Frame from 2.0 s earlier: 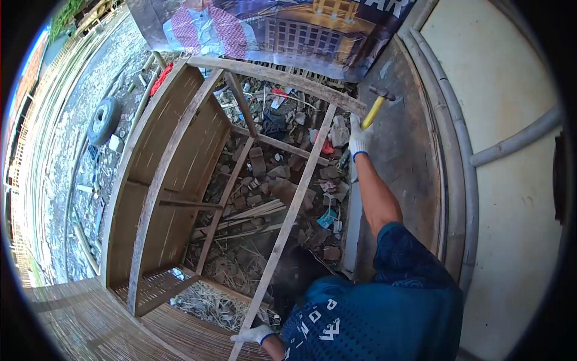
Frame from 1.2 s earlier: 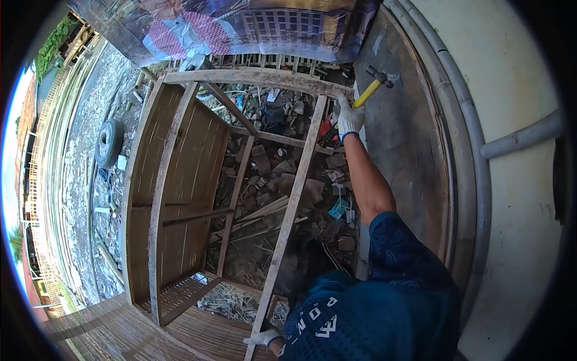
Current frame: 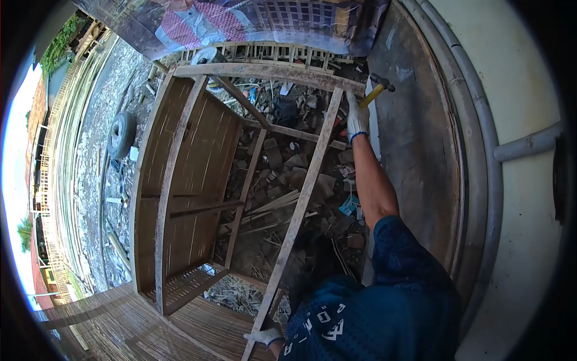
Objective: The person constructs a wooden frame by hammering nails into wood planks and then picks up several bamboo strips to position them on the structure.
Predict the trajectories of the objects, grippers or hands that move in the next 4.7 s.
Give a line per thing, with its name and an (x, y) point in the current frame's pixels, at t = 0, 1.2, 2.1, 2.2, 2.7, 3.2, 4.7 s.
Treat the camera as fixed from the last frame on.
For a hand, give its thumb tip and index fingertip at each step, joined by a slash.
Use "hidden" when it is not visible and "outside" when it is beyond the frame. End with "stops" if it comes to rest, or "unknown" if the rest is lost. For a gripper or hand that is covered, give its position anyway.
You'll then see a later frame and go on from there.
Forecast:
yellow-handled hammer: (369, 98) (325, 186) (163, 300) (170, 326) (234, 347) (231, 347) outside
long thin wooden slat: (296, 221) (265, 310) (253, 342) (250, 351) stops
thick weathered wooden beam: (275, 72) (267, 44) stops
left hand: (238, 331)/(253, 319) (250, 356)/(248, 344) (242, 356)/(244, 351) (242, 358)/(243, 353) (248, 346)/(246, 343) (247, 347)/(246, 346) (242, 345)/(244, 345)
right hand: (349, 91)/(350, 99) (315, 170)/(309, 175) (177, 307)/(184, 291) (184, 327)/(190, 323) (233, 347)/(230, 347) (233, 346)/(230, 346) outside

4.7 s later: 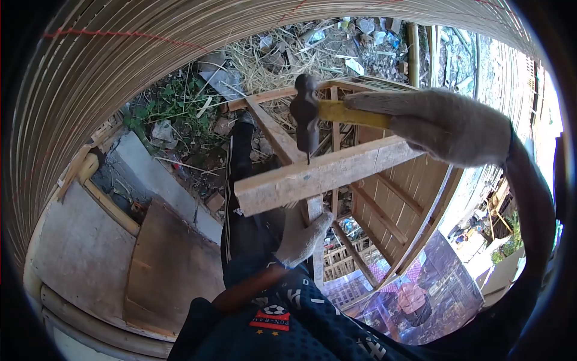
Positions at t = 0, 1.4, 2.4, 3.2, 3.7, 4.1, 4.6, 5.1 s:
yellow-handled hammer: (361, 116) (429, 77) (378, 264) (300, 316) (301, 294) (303, 295) (303, 297) (307, 310)
long thin wooden slat: (317, 253) (318, 256) (323, 273) (317, 288) (311, 272) (313, 276) (310, 285) (316, 304)
left hand: (326, 209)/(323, 209) (326, 205)/(326, 206) (321, 198)/(317, 209) (326, 185)/(316, 188) (317, 173)/(306, 139) (325, 189)/(319, 175) (361, 200)/(347, 168) (359, 311)/(360, 305)
right hand: (402, 116)/(364, 87) (412, 95)/(382, 54) (367, 268)/(364, 269) (316, 319)/(305, 314) (314, 308)/(312, 299) (317, 308)/(315, 299) (313, 304)/(309, 295) (318, 312)/(313, 304)

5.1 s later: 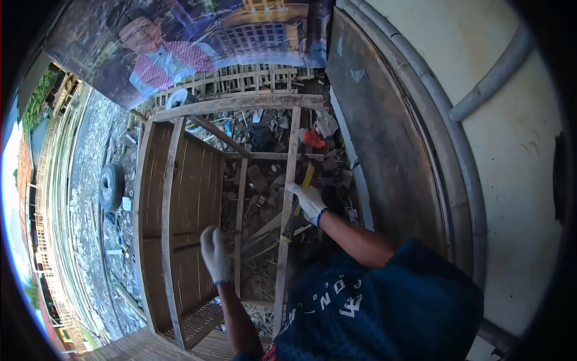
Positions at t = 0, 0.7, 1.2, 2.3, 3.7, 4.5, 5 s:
yellow-handled hammer: (304, 190) (332, 145) (326, 101) (325, 99) (325, 109) (328, 125) (329, 132)
long thin wooden slat: (287, 217) (292, 153) (290, 140) (285, 144) (279, 147) (288, 160) (287, 162)
thick weathered wooden beam: (239, 102) (239, 102) (255, 113) (256, 108) (247, 111) (246, 107) (236, 106)
left hand: (216, 231)/(215, 227) (300, 119)/(293, 114) (304, 115)/(295, 113) (301, 117)/(291, 114) (295, 108)/(288, 108) (288, 118)/(294, 124) (290, 112)/(294, 110)
right hand: (287, 184)/(291, 189) (321, 142)/(322, 145) (315, 99)/(317, 104) (318, 90)/(319, 98) (318, 98)/(315, 107) (321, 96)/(321, 102) (321, 97)/(323, 102)

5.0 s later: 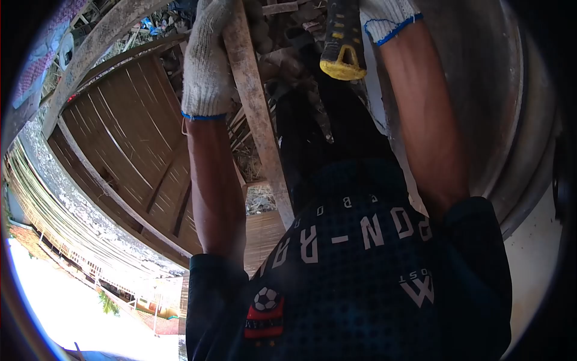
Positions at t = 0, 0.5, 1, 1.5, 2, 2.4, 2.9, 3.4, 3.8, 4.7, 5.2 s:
yellow-handled hammer: (343, 14) outside outside outside outside outside outside outside hidden hidden hidden
long thin wooden slat: (261, 131) (262, 125) (264, 117) (264, 116) (264, 121) (264, 120) (262, 115) (266, 118) (264, 122) stops
thick weathered wooden beam: (104, 38) (138, 4) outside outside (125, 14) (123, 11) (126, 5) (128, 10) stops
left hand: outside (223, 1)/outside (230, 6)/outside outside outside outside outside (219, 15)/outside outside outside outside

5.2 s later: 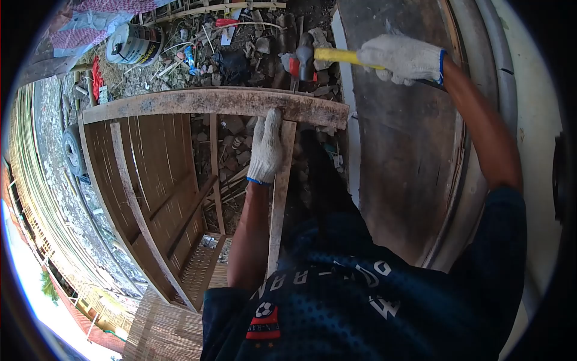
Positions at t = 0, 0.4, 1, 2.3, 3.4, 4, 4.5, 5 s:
yellow-handled hammer: (361, 58) (366, 39) (288, 48) (168, 77) (238, 92) (213, 55) (213, 70) (213, 76)
long thin wooden slat: (279, 206) (279, 205) (258, 224) stops
thick weathered wooden beam: (219, 99) (212, 99) (178, 102) (127, 107) (144, 101) (151, 90) (154, 99) (165, 99)
mottled wooden slat: (142, 221) (142, 221) (142, 221) (141, 224) (144, 227) (133, 166) (134, 168) (144, 231)
left hand: (277, 116)/(282, 109) (275, 115)/(280, 108) (214, 133)/(219, 129) (123, 127)/(111, 124) (124, 126)/(114, 121) (121, 126)/(111, 119) stops
right hand: (359, 55)/(374, 66) (360, 45)/(367, 65) (272, 59)/(285, 57) (173, 83)/(169, 72) (239, 112)/(244, 87) (221, 86)/(227, 51) (222, 97)/(227, 62) (208, 96)/(227, 73)

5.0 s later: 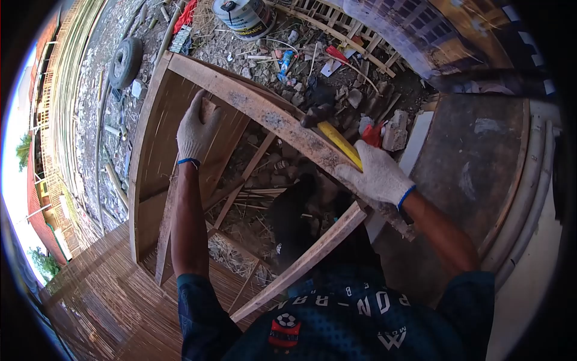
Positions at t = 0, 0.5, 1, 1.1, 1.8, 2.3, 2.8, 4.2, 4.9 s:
yellow-handled hammer: (349, 152) (411, 177) (421, 215) (419, 212) (444, 204) (343, 41) (289, 55) (325, 81) (421, 233)
long thin wooden slat: (293, 273) (309, 263) (317, 279) (320, 280) (321, 275) (281, 303) (268, 301) (305, 270) (308, 275)
thick weathered wooden beam: (284, 125) (316, 143) (313, 132) (313, 131) (300, 114) (300, 114) (300, 114) (300, 114) (302, 122)
mottled wooden slat: (169, 208) (172, 195) stops
left hand: (218, 110)/(204, 92) (356, 220)/(349, 196) (378, 237)/(372, 212) (381, 238)/(376, 214) (378, 225)/(375, 204) (377, 232)/(369, 206) (367, 226)/(367, 202) (362, 228)/(366, 205) (367, 219)/(362, 202)
right hand: (339, 169)/(358, 155) (391, 181)/(396, 182) (404, 216)/(410, 219) (405, 215)/(410, 216) (436, 200)/(432, 200) (340, 12)/(329, 23) (264, 49)/(270, 60) (299, 76)/(314, 85) (401, 238)/(409, 229)

